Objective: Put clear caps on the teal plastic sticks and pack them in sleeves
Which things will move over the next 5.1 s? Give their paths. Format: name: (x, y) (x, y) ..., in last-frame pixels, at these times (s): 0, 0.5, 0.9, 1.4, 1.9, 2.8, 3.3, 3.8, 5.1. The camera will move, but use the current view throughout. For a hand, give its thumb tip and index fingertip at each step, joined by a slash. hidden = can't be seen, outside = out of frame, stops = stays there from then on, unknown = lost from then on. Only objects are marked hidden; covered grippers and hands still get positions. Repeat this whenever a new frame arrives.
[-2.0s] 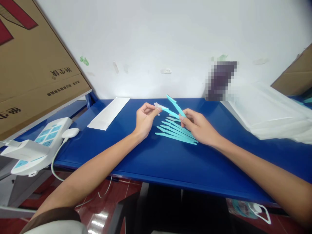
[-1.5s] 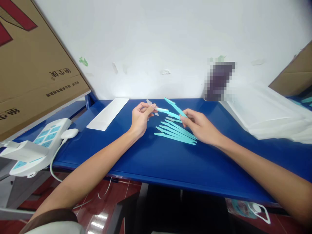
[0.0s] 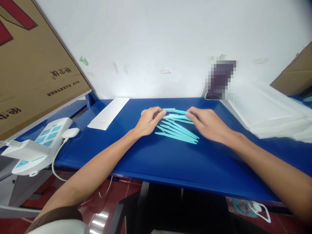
bunch of teal plastic sticks: (178, 112) (182, 114) (181, 117) (181, 117) (179, 115) (176, 115) (176, 113) (177, 119) (175, 118)
left hand: (167, 113)/(167, 118) (152, 109)/(153, 111) (154, 117)/(160, 114) (152, 114)/(158, 112) (155, 118)/(156, 118) (161, 113)/(161, 114) (155, 107)/(156, 103) (154, 115)/(153, 115) (164, 115)/(164, 115)
right hand: (186, 114)/(187, 121) (190, 114)/(190, 118) (184, 122)/(187, 125) (188, 133)/(194, 136) (187, 119)/(187, 120) (185, 118)/(185, 120) (186, 116)/(187, 118) (186, 119)/(185, 122) (185, 118)/(183, 121)

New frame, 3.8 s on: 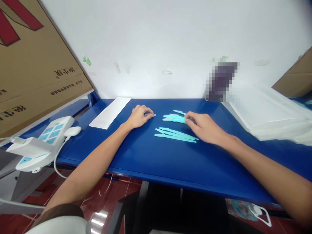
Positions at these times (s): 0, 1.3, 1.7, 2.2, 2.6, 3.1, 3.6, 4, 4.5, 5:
left hand: (154, 115)/(154, 115) (165, 115)/(165, 115) (156, 114)/(157, 111) (154, 118)/(156, 116) (154, 119)/(157, 116) (152, 121)/(157, 118) (160, 118)/(160, 118) (160, 121)/(160, 123) (161, 117)/(160, 117) (163, 117)/(162, 114)
right hand: (186, 120)/(185, 123) (185, 118)/(184, 121) (187, 118)/(187, 121) (181, 125)/(187, 128) (180, 130)/(184, 131) (184, 141)/(191, 142) (189, 120)/(189, 119) (188, 119)/(186, 119) (186, 118)/(186, 121) (186, 119)/(185, 122)

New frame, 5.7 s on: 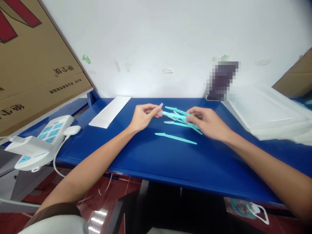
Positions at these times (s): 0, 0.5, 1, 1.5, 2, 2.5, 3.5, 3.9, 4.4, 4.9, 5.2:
bunch of teal plastic sticks: (178, 116) (178, 118) (178, 119) (178, 116) (182, 115) (180, 119) (180, 119) (180, 119) (180, 119) (180, 119) (183, 122)
teal plastic stick: (176, 138) (176, 138) (176, 138) (176, 138) (176, 138) (176, 138) (183, 116) (182, 117) hidden hidden hidden
clear plastic cap: hidden hidden hidden hidden hidden (147, 113) (160, 111) (163, 114) hidden hidden hidden
left hand: (162, 108)/(162, 108) (165, 116)/(163, 115) (168, 119)/(168, 120) (167, 116)/(167, 108) (152, 105)/(153, 101) (145, 113)/(147, 113) (159, 113)/(158, 111) (161, 115)/(161, 113) (171, 129)/(171, 124) (162, 119)/(162, 117) (131, 106)/(126, 100)
right hand: (185, 117)/(185, 118) (186, 119)/(185, 120) (186, 119)/(181, 122) (187, 117)/(181, 118) (190, 114)/(186, 113) (186, 121)/(187, 123) (187, 117)/(184, 117) (186, 118)/(182, 119) (190, 114)/(192, 114) (190, 114)/(194, 115) (181, 128)/(187, 112)

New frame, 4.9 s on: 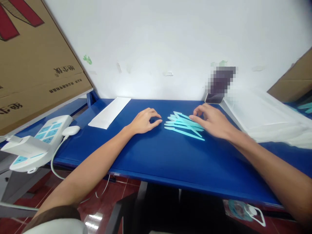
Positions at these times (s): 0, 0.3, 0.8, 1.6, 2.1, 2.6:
white paper sleeve: (110, 112) (108, 112) (136, 114) (147, 120) (140, 121) (145, 121)
left hand: (162, 121)/(162, 119) (132, 107)/(126, 101) (144, 111)/(137, 107) (154, 127)/(149, 115) (159, 132)/(157, 112) (162, 127)/(160, 114)
right hand: (190, 116)/(194, 118) (181, 130)/(187, 114) (186, 130)/(185, 125) (193, 131)/(193, 131) (194, 127)/(195, 125) (194, 122)/(195, 123)

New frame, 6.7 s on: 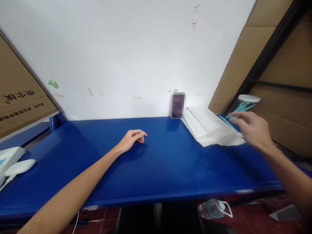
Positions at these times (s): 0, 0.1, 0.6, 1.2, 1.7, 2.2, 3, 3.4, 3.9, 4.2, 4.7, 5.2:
white paper sleeve: hidden hidden (205, 126) (206, 132) (158, 151) (149, 133) (147, 134) (147, 135) (148, 134) (147, 134) (146, 135) (140, 132)
left hand: (145, 133)/(147, 136) (146, 134)/(147, 137) (143, 139)/(145, 132) (145, 139)/(145, 131) (138, 132)/(140, 135) (131, 130)/(132, 124) (120, 131)/(125, 128) (120, 131)/(125, 129) (120, 132)/(125, 129) (121, 131)/(125, 129) (120, 130)/(126, 125) (118, 124)/(123, 122)
right hand: (231, 118)/(228, 116) (222, 117)/(220, 116) (192, 124)/(202, 116) (196, 125)/(204, 131) (171, 151)/(158, 132) (157, 136)/(161, 130) (177, 114)/(185, 116) (177, 113)/(185, 115) (177, 107)/(180, 94) (176, 111)/(176, 100) (160, 127)/(164, 132) (157, 142)/(155, 137)

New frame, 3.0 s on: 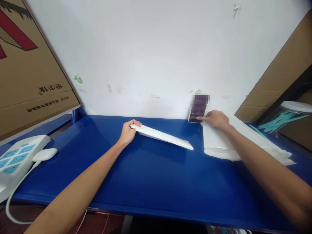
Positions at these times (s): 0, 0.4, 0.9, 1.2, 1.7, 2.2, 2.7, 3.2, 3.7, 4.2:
white paper sleeve: (162, 136) (162, 137) (163, 137) (162, 136) (161, 137) (155, 133) (155, 134) (151, 128) (149, 126) (148, 129)
left hand: (135, 130)/(140, 128) (136, 130)/(140, 128) (135, 131)/(140, 128) (136, 130)/(140, 128) (135, 129)/(141, 124) (133, 123)/(138, 121) (140, 122)/(145, 126) (137, 119)/(142, 124) (134, 118)/(140, 124) (137, 118)/(143, 123)
right hand: (197, 117)/(205, 120) (197, 116)/(206, 119) (198, 110)/(203, 96) (197, 115)/(197, 102) (179, 130)/(183, 137) (174, 147)/(171, 141) (174, 142)/(169, 129) (160, 132)/(167, 125) (160, 123)/(167, 121) (157, 124)/(162, 124)

